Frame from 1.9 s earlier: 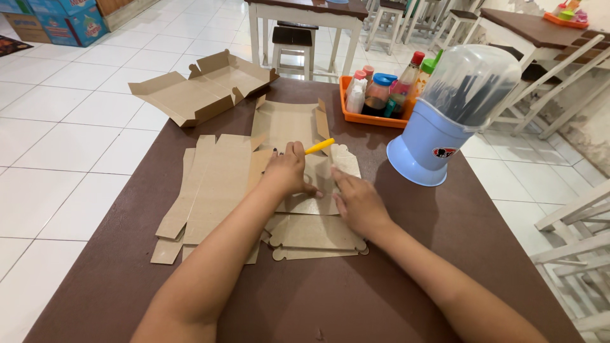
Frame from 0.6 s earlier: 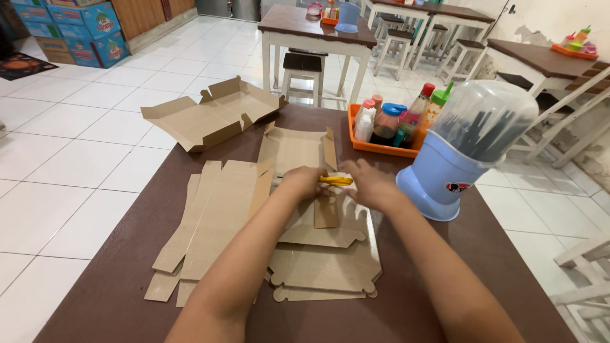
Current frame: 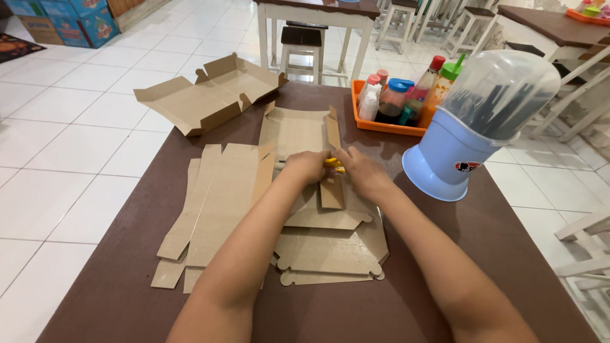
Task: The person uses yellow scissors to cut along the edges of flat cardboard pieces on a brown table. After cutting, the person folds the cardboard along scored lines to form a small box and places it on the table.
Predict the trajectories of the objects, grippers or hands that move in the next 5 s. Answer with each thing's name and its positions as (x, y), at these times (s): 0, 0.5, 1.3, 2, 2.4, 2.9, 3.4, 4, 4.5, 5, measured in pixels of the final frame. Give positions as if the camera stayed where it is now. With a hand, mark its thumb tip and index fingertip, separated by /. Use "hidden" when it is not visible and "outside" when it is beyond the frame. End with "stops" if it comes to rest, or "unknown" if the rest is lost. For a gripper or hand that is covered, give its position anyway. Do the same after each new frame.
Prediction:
left hand: (332, 173)/(327, 158) (333, 173)/(327, 157) (332, 177)/(327, 154) (331, 168)/(326, 147) (332, 167)/(319, 154) (326, 166)/(319, 165) stops

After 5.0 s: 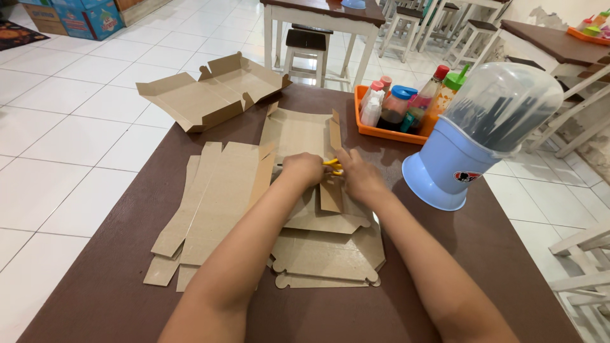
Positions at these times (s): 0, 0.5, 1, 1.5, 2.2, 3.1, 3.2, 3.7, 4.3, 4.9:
yellow-handled scissors: (328, 164) (329, 164) (328, 166) (328, 168) (329, 165) (329, 176) stops
left hand: (326, 172)/(318, 169) (332, 172)/(317, 170) (330, 173)/(317, 171) (330, 175)/(316, 174) (319, 175)/(318, 173) (326, 182)/(318, 182) (328, 180)/(316, 176) (327, 181)/(317, 183) stops
right hand: (345, 179)/(339, 153) (343, 180)/(339, 155) (343, 183)/(338, 156) (344, 183)/(337, 158) (344, 181)/(339, 157) (349, 190)/(340, 169) stops

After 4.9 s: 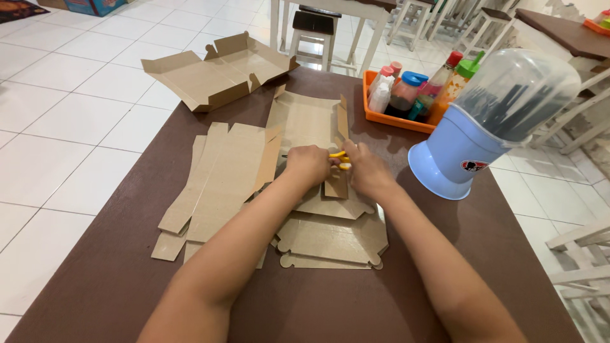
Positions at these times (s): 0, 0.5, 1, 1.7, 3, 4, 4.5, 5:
yellow-handled scissors: (335, 156) (336, 158) (337, 160) (336, 156) (335, 167) stops
right hand: (352, 168)/(345, 149) (353, 172)/(346, 152) (356, 176)/(346, 151) (355, 173)/(350, 152) (353, 180)/(348, 159) (354, 184)/(349, 161) stops

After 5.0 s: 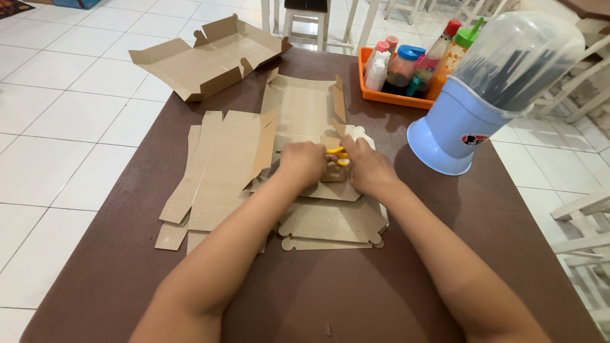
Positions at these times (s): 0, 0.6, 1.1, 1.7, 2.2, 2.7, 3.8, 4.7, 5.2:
yellow-handled scissors: (332, 152) (330, 158) (332, 164) (331, 165) (332, 165) (333, 168) (325, 151) (335, 135) (336, 156)
left hand: (332, 157)/(319, 159) (326, 167)/(318, 169) (331, 170)/(318, 172) (331, 173)/(317, 175) (329, 173)/(317, 175) (332, 177)/(318, 178) (329, 195)/(307, 159) (334, 145)/(324, 139) (334, 182)/(324, 162)
right hand: (350, 167)/(345, 146) (350, 174)/(345, 153) (351, 180)/(346, 158) (351, 184)/(345, 162) (353, 184)/(347, 161) (354, 186)/(348, 164) (363, 189)/(371, 178) (361, 208)/(334, 189) (369, 163)/(366, 140)

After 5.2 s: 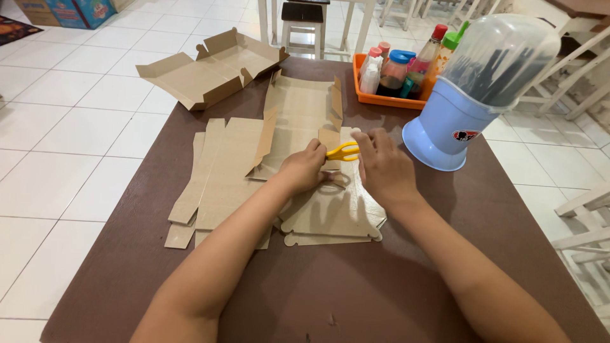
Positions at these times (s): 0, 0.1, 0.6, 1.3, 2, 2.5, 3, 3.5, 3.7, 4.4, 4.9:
yellow-handled scissors: (333, 154) (333, 156) (328, 162) (324, 164) (322, 162) (324, 163) (325, 161) (325, 162) (324, 164) stops
left hand: (332, 178)/(322, 160) (333, 180)/(321, 159) (327, 180)/(313, 164) (329, 181)/(312, 168) (322, 177)/(317, 157) (324, 180)/(316, 159) (318, 178)/(318, 159) (323, 177)/(316, 160) (323, 177)/(316, 160) (320, 173)/(311, 169) (314, 176)/(310, 177)
right hand: (363, 158)/(358, 137) (353, 164)/(348, 138) (344, 169)/(340, 153) (342, 169)/(340, 155) (342, 169)/(341, 156) (342, 169)/(340, 157) (343, 167)/(341, 155) (342, 169)/(340, 155) (341, 168)/(340, 155) (346, 173)/(340, 158) (343, 173)/(341, 162)

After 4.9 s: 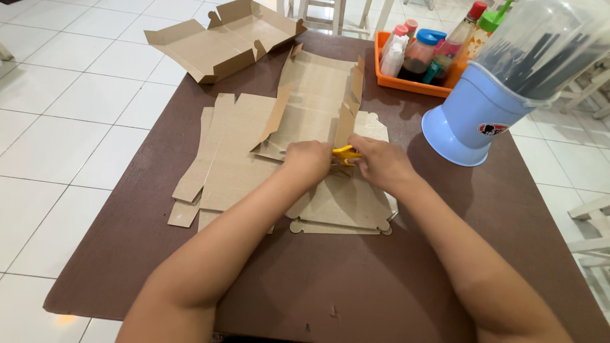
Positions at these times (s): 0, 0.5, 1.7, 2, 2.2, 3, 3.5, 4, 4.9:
yellow-handled scissors: (338, 152) (337, 155) (339, 158) (338, 157) (337, 154) (337, 156) (338, 165) (352, 182) (396, 147)
left hand: (326, 159)/(321, 160) (331, 164)/(321, 163) (330, 168)/(321, 167) (328, 167)/(322, 165) (326, 163)/(322, 162) (333, 167)/(322, 165) (335, 175)/(322, 167) (338, 156)/(321, 152) (328, 146)/(310, 137)
right hand: (358, 160)/(357, 147) (357, 162)/(352, 148) (364, 168)/(357, 148) (360, 167)/(354, 150) (361, 163)/(355, 145) (361, 166)/(355, 147) (358, 176)/(351, 154) (369, 193)/(369, 171) (411, 158)/(418, 146)

